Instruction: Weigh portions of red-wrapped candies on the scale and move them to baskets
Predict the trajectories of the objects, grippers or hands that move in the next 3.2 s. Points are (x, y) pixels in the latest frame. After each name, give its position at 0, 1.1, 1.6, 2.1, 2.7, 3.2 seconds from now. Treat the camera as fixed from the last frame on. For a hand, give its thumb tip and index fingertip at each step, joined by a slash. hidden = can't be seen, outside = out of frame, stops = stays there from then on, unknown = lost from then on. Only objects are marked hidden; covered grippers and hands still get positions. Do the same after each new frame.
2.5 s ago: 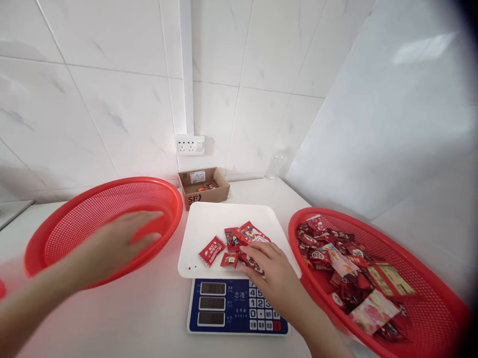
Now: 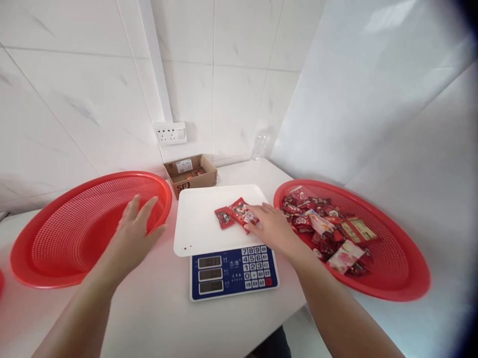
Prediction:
large red cartoon snack packet: (243, 212) (246, 212) (246, 218) (235, 220) (230, 233) (233, 243)
small dark red candy packet: (224, 217) (220, 220) (170, 217) (158, 220) (140, 225) (140, 225)
left hand: (163, 222)/(155, 199) (228, 218)/(224, 206) (177, 213)/(171, 203) (167, 213)/(164, 200) (225, 227)/(231, 225) (227, 229)/(229, 223)
right hand: (248, 223)/(245, 207) (253, 218)/(253, 206) (253, 222)/(252, 211) (244, 224)/(243, 213) (242, 231)/(235, 230) (244, 226)/(241, 231)

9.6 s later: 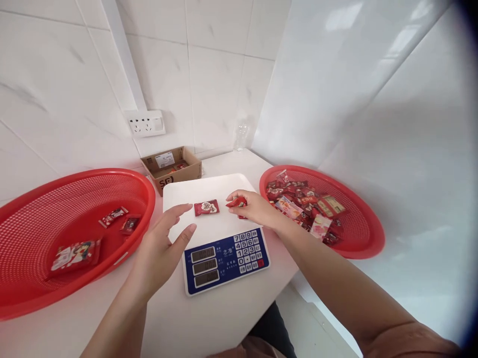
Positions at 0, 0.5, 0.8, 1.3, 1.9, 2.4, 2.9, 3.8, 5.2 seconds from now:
dark red candy with round white label: (206, 208) (206, 208) (206, 208) (206, 208) (206, 208) (206, 208) (203, 197) (204, 198) (209, 200)
small red candy: (236, 202) (226, 209) (213, 224) (213, 224) (213, 224) (213, 224) (211, 212) (205, 215) (208, 215)
right hand: (229, 210)/(227, 202) (216, 217)/(222, 210) (222, 205)/(223, 202) (223, 192)/(221, 190) (223, 194)/(219, 188) (211, 229)/(206, 207) (206, 207)/(204, 194) (199, 212)/(199, 199) (300, 231)/(287, 216)

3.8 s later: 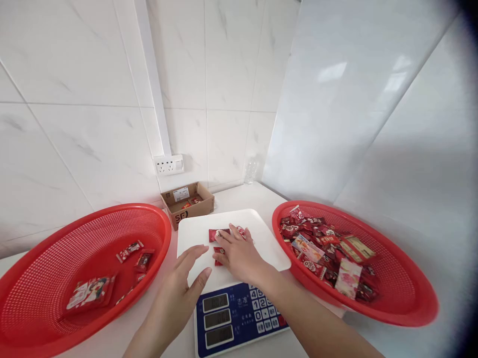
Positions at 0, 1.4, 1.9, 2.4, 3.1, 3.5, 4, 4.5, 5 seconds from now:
red candy with long white label: hidden hidden hidden hidden hidden (315, 222) (243, 249) (245, 254) (245, 254)
small bright red candy: hidden hidden hidden hidden hidden hidden hidden (243, 237) (268, 241)
right hand: (213, 252)/(213, 236) (324, 281)/(308, 260) (290, 258)/(279, 243) unknown

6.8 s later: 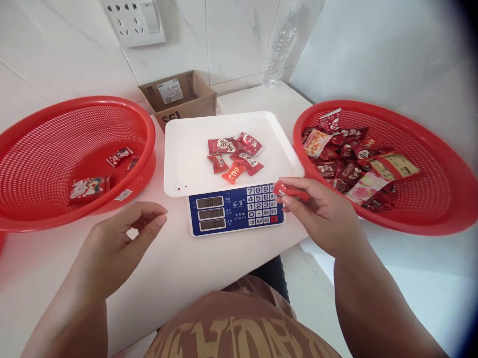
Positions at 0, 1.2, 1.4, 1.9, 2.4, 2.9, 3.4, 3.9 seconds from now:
red candy with long white label: (247, 162) (247, 162) (249, 161) (255, 163) (216, 249) (149, 229) (155, 229) (160, 228)
small orange candy: (233, 172) (233, 172) (233, 172) (233, 172) (233, 172) (240, 170) (247, 167) (254, 165)
small bright red candy: (290, 191) (229, 158) (229, 158) (229, 158) (229, 158) (229, 158) (224, 159) (238, 166)
left hand: (162, 218)/(161, 216) (211, 274)/(224, 266) (211, 275)/(224, 266) (217, 277)/(229, 266) (216, 249)/(235, 238) (135, 215)/(163, 212) (158, 216)/(171, 214) (164, 217)/(174, 215)
right hand: (283, 196)/(277, 180) (259, 164)/(251, 147) (254, 166)/(249, 156) (267, 170)/(264, 167) (239, 242)/(238, 248) (242, 180)/(234, 176) (232, 171)/(222, 157) (262, 167)/(253, 162)

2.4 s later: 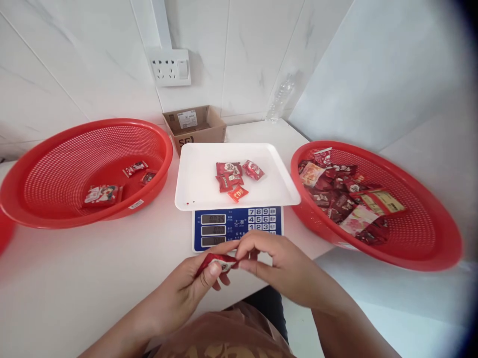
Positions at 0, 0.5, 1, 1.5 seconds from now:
red candy with long white label: (219, 264) (158, 237) (165, 238) (168, 237)
small orange candy: (238, 193) (245, 191) (251, 190) (257, 189)
small bright red candy: (235, 180) (235, 180) (232, 181) (244, 188)
left hand: (221, 262)/(237, 255) (153, 222)/(173, 223) (172, 226)/(179, 226) (176, 227)/(182, 227)
right hand: (242, 258)/(240, 263) (247, 201)/(239, 197) (238, 192)/(230, 180) (264, 191)/(257, 187)

